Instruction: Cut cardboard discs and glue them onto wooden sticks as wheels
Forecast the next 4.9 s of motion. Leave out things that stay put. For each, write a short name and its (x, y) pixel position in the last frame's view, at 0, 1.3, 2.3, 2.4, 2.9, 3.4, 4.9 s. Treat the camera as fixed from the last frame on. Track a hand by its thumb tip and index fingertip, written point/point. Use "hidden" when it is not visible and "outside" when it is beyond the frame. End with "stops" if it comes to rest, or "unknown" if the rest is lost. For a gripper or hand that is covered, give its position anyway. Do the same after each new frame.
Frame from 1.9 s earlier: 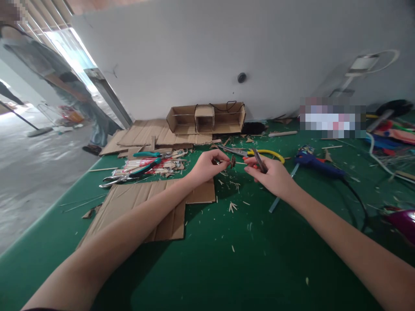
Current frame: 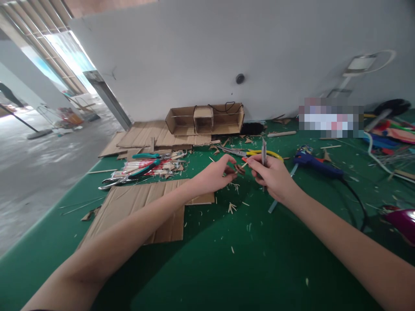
small cardboard discs on a wooden stick: (239, 169) (226, 168) (225, 161) (227, 164) (237, 166) (242, 163) hidden
slim metal utility knife: (264, 155) hidden (235, 176) stops
large notched cardboard sheet: (146, 213) (146, 213) (146, 213) (146, 213) (146, 213) (151, 218) (160, 225)
left hand: (237, 176)/(238, 165) (226, 160)/(227, 160) (218, 154)/(218, 157) (219, 157)/(219, 160) (216, 167)/(217, 163) (200, 194)/(197, 180) (191, 181)/(198, 174)
right hand: (248, 160)/(248, 162) (246, 175)/(245, 178) (245, 175)/(242, 172) (244, 176)/(241, 171) (246, 171)/(243, 171) (252, 169)/(250, 171) (222, 156)/(225, 160)

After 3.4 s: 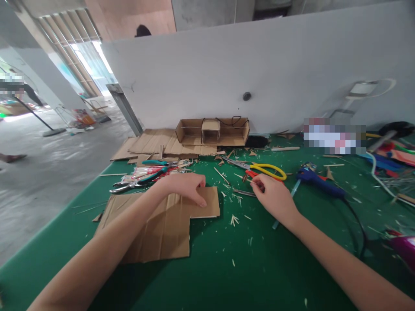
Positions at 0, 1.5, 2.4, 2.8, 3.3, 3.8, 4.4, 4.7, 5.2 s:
large notched cardboard sheet: (158, 224) (166, 231) (166, 233) (164, 233) (159, 237) (159, 227) (161, 221) (163, 215) (165, 209)
thin metal poking tool: (222, 176) hidden hidden hidden (221, 201) (222, 193) (221, 188) (225, 186) (225, 179)
left hand: (205, 205)/(202, 190) (197, 191)/(203, 185) (194, 187)/(200, 186) (200, 190)/(201, 189) (216, 207)/(205, 194) (215, 193)/(202, 192) (215, 185)/(210, 187) (217, 182)/(213, 184) (218, 179)/(216, 181)
right hand: (255, 183)/(253, 184) (228, 170)/(230, 174) (211, 168)/(217, 182) (210, 173)/(213, 184) (243, 204)/(238, 208) (229, 194)/(230, 206) (248, 201)/(235, 202) (236, 193)/(238, 200) (234, 191)/(232, 195)

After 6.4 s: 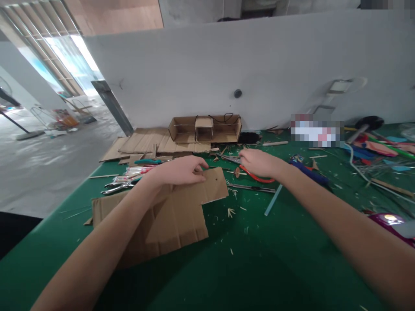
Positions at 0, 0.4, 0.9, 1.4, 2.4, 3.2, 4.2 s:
large notched cardboard sheet: (162, 217) (164, 218) (168, 214) (173, 193) (178, 189) (179, 192) (186, 157)
red and yellow scissors: (250, 171) (249, 167) (270, 152) (302, 198) (283, 201) (282, 211) hidden
left hand: (205, 179)/(207, 170) (207, 180)/(205, 176) (205, 183)/(211, 177) (205, 168)/(202, 164) (211, 172)/(211, 167) (211, 176)/(213, 173) (188, 158)/(187, 153)
right hand: (241, 160)/(238, 161) (261, 176)/(256, 168) (258, 162)/(268, 166) (311, 225)/(301, 205) (289, 224)/(280, 204) (283, 222)/(296, 225) unknown

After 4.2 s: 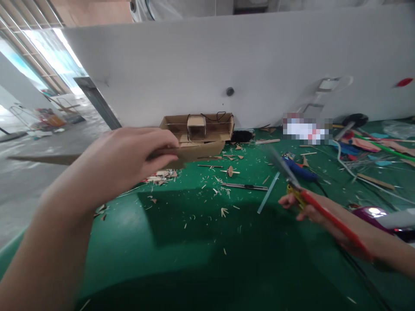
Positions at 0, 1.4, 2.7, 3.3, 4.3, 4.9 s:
large notched cardboard sheet: (175, 156) (162, 186) (170, 189) (169, 190) (124, 205) (124, 205)
red and yellow scissors: hidden (275, 194) (261, 192) (259, 195) (279, 159) (264, 163)
left hand: (176, 158)/(176, 152) (173, 156)/(169, 157) (181, 157)/(174, 158) (182, 158)/(170, 160) (204, 171)/(204, 158) (221, 171)/(222, 173)

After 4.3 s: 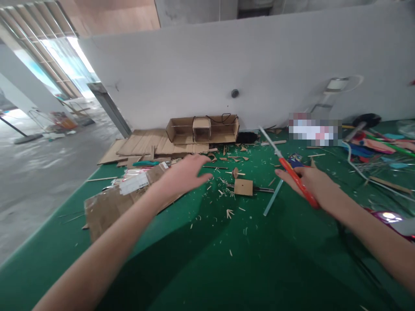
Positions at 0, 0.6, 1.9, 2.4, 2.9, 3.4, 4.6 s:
small cardboard discs on a wooden stick: (235, 173) (235, 173) (234, 181) (231, 184) (230, 183) (245, 190) (245, 198)
red and yellow scissors: (284, 162) (269, 166) stops
small cardboard square with a hole: (243, 187) (243, 187) (242, 171) (245, 177) (247, 173) (264, 180) (257, 189)
left hand: (208, 172)/(208, 159) (225, 173)/(226, 175) (230, 185)/(226, 196) (228, 189)/(227, 195) (229, 187)/(226, 194) (240, 195)/(234, 201) (244, 200)/(245, 210)
right hand: (274, 172)/(288, 183) (250, 182)/(246, 171) (245, 177)/(244, 169) (244, 180)/(239, 172) (251, 172)/(249, 169) (259, 167)/(257, 177) (261, 174)/(244, 188)

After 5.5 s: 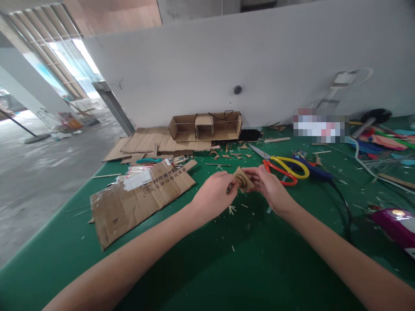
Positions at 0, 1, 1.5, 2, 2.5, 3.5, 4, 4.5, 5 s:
small cardboard discs on a wooden stick: (241, 181) (231, 173) (221, 166) (225, 162) (223, 162) (236, 174) (239, 176) stops
red and yellow scissors: (273, 162) (273, 162) (270, 161) (280, 148) (272, 142) (253, 158) (251, 161) stops
small cardboard square with a hole: (245, 180) (229, 169) (221, 167) (225, 165) (224, 163) (238, 169) stops
left hand: (235, 185)/(234, 192) (232, 172)/(231, 171) (222, 165)/(219, 163) (220, 162)/(225, 161) (219, 163)/(222, 159) (236, 181)/(233, 161) (236, 181)/(240, 163) (237, 182)/(241, 169) (236, 182)/(240, 169)
right hand: (254, 168)/(240, 173) (246, 173)/(242, 170) (286, 173)/(283, 172) (279, 164)/(287, 152) (265, 162)/(272, 159) (247, 181)/(256, 155) (246, 182)/(251, 158) (246, 183)/(250, 159) (246, 183)/(249, 160)

